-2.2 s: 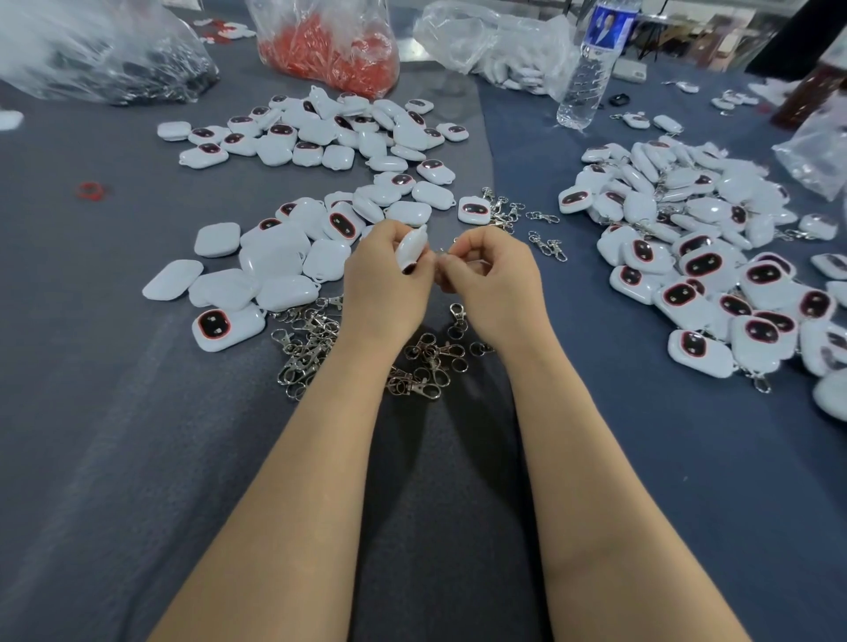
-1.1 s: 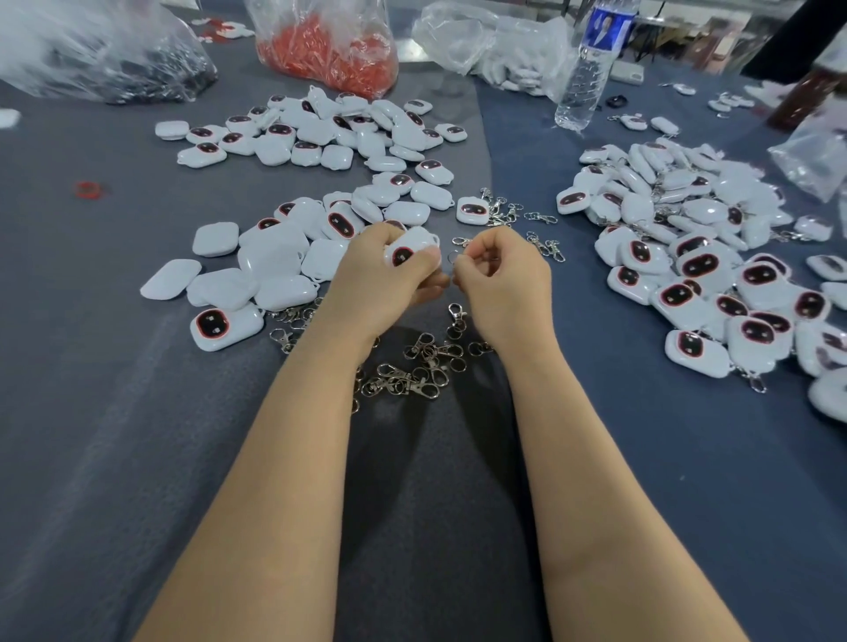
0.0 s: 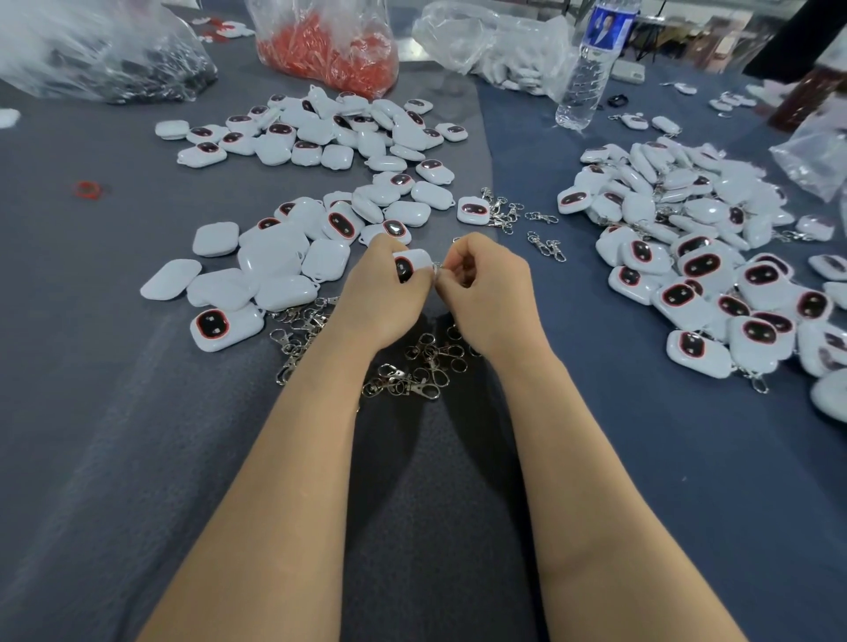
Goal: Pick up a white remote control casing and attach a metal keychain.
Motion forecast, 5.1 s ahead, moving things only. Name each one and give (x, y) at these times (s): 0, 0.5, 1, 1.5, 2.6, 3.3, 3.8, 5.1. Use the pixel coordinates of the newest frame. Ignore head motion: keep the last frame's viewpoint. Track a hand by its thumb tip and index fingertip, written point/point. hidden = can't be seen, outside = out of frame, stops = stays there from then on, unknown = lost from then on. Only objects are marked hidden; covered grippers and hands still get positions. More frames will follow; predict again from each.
white remote control casing: (412, 265) (420, 264) (413, 245) (418, 254) (406, 247) (411, 240) (406, 242) hidden
metal keychain clasp: (438, 270) (442, 267) (438, 230) (443, 231) (430, 237) (438, 220) (441, 259) hidden
left hand: (430, 258)/(413, 251) (433, 258)/(423, 245) (420, 230)/(432, 241) (418, 236)/(421, 247) (401, 237)/(400, 249) (416, 226)/(431, 235) (423, 215)/(408, 224) (670, 231)/(673, 228)
right hand: (438, 269)/(444, 273) (440, 270)/(444, 274) (439, 235)/(433, 225) (452, 232)/(440, 242) (442, 240)/(435, 252) (444, 223)/(436, 221) (462, 237)/(451, 226) (710, 254)/(700, 238)

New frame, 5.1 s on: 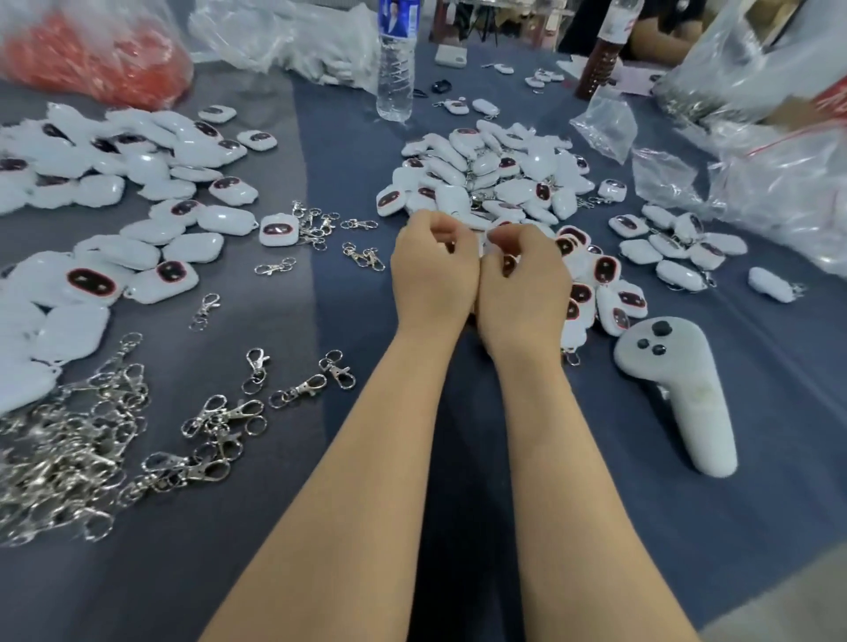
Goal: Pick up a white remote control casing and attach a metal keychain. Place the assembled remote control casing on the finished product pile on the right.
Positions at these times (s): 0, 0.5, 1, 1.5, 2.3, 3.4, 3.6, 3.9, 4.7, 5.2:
white remote control casing: (161, 281) (167, 280) (175, 275) (162, 276) (169, 311) (177, 309) (173, 307) (176, 306) (185, 307) (190, 308)
metal keychain clasp: (255, 369) (255, 369) (255, 369) (255, 369) (217, 282) (176, 295) (176, 291) (174, 297) (180, 295) (188, 299)
left hand: (459, 227)/(460, 223) (56, 268)/(60, 258) (16, 284)/(20, 277) (130, 285)/(127, 265) (157, 299)/(131, 295) (187, 286)/(188, 304) (176, 286)/(174, 299) (184, 290)/(175, 303) (186, 286)/(189, 298) (191, 294)/(198, 296)
right hand: (498, 244)/(489, 229) (162, 298)/(157, 260) (156, 272)/(165, 283) (226, 291)/(222, 267) (243, 270)/(235, 257) (204, 285)/(185, 289) (208, 288)/(192, 294) (203, 291)/(183, 289) (215, 290)/(189, 290) (212, 285)/(197, 285)

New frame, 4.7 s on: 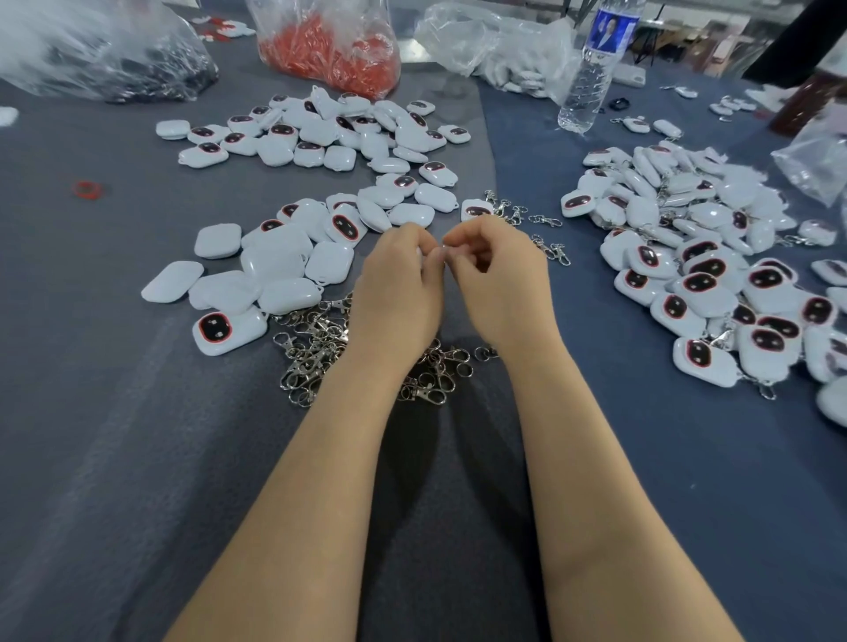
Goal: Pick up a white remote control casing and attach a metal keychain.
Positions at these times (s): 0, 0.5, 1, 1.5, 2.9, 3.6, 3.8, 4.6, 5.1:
white remote control casing: (417, 260) (419, 261) (418, 263) (416, 257) (419, 265) (417, 250) (426, 255) (418, 251) (410, 238)
metal keychain clasp: (442, 246) (447, 251) (444, 249) (444, 257) (441, 270) (441, 238) (446, 267) (440, 238) (458, 242)
left hand: (439, 241)/(437, 252) (439, 249)/(441, 252) (435, 246)/(437, 254) (431, 246)/(434, 251) (425, 254)/(420, 256) (409, 228)/(415, 235) (441, 240)/(438, 234) (408, 232)/(418, 236) (405, 216)/(413, 217)
right hand: (453, 250)/(442, 244) (454, 245)/(455, 241) (451, 249)/(452, 243) (445, 260)/(451, 254) (454, 270)/(444, 267) (449, 241)/(443, 243) (452, 263)/(451, 269) (447, 239)/(438, 246) (448, 237)/(440, 238)

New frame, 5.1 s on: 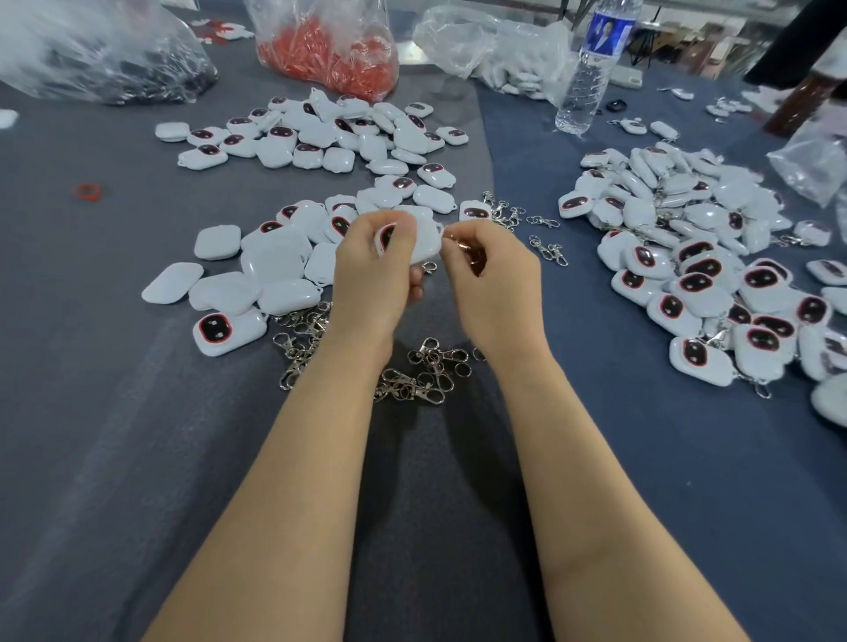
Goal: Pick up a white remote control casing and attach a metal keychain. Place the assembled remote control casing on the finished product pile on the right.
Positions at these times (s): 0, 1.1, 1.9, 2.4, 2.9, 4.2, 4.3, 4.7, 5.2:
white remote control casing: (409, 240) (401, 246) (427, 252) (703, 267) (734, 288) (694, 319) stops
white remote control casing: (322, 263) (322, 263) (322, 263) (322, 263) (322, 263) (331, 256) (352, 245) (434, 239) (380, 222)
metal keychain clasp: (457, 244) (434, 246) (458, 249) hidden hidden hidden hidden hidden hidden
metal keychain clasp: (427, 267) (427, 267) (427, 267) (427, 267) (427, 267) (427, 267) (426, 269) (422, 277) (417, 287)
left hand: (404, 217)/(411, 219) (396, 220)/(400, 229) (412, 238)/(428, 210) (687, 260)/(682, 253) (689, 274)/(696, 269) (247, 211)/(249, 191) (279, 210)/(284, 181) (436, 235)/(438, 227) (377, 225)/(379, 220)
right hand: (446, 238)/(439, 239) (446, 247)/(435, 256) (453, 244)/(449, 250) (715, 267)/(724, 268) (725, 290)/(744, 273) (316, 257)/(325, 226) (343, 238)/(345, 208) (470, 211)/(449, 229) (418, 284)/(422, 271)

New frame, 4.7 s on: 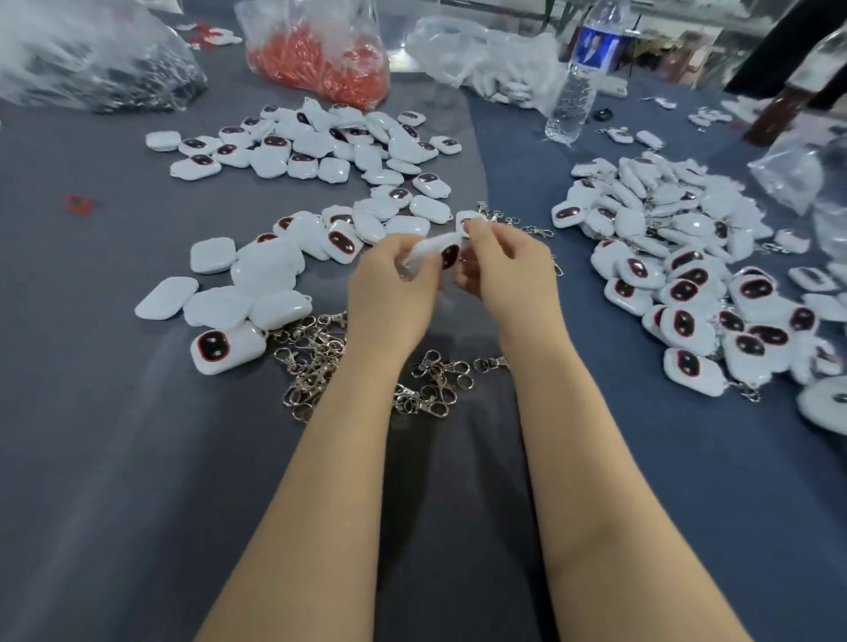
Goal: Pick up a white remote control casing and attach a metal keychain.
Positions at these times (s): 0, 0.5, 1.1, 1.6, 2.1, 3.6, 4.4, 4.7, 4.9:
white remote control casing: (434, 252) (379, 234) (408, 285) (402, 276) hidden hidden hidden hidden hidden
metal keychain clasp: (418, 291) (416, 299) (448, 266) (436, 261) stops
left hand: (436, 249)/(438, 241) (378, 239)/(378, 232) (404, 261)/(396, 246) (426, 254)/(433, 264) (425, 255)/(430, 264) (436, 256)/(437, 265) (434, 254)/(437, 261) (434, 254)/(438, 260) (429, 254)/(431, 260)
right hand: (470, 224)/(449, 242) (418, 296)/(421, 282) (452, 255)/(450, 246) (445, 260)/(439, 255) (443, 261)/(435, 269) (453, 260)/(443, 251) (448, 269)/(452, 257) (449, 268)/(453, 256) (443, 266)/(446, 258)

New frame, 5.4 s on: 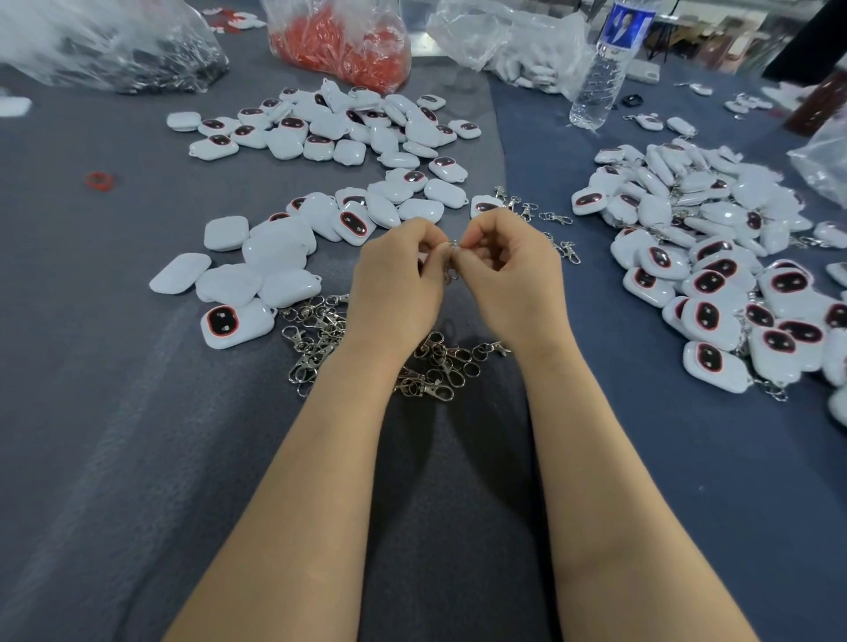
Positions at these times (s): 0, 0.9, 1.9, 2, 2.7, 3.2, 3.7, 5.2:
white remote control casing: hidden (440, 257) (430, 252) (425, 251) (417, 236) (418, 244) (435, 238) (410, 236)
metal keychain clasp: (453, 252) (473, 243) (455, 236) (453, 235) (465, 255) (446, 221) (455, 249) (451, 246)
left hand: (447, 238)/(450, 246) (457, 253)/(464, 235) (437, 241)/(448, 239) (433, 239)/(446, 237) (426, 230)/(425, 211) (430, 232)/(445, 233) (444, 228)/(446, 211) (418, 219)/(391, 195)
right hand: (456, 256)/(463, 250) (482, 255)/(481, 248) (462, 228)/(458, 222) (456, 227)/(454, 219) (454, 249)/(448, 246) (456, 222)/(446, 222) (466, 245)/(455, 253) (474, 238)/(456, 228)

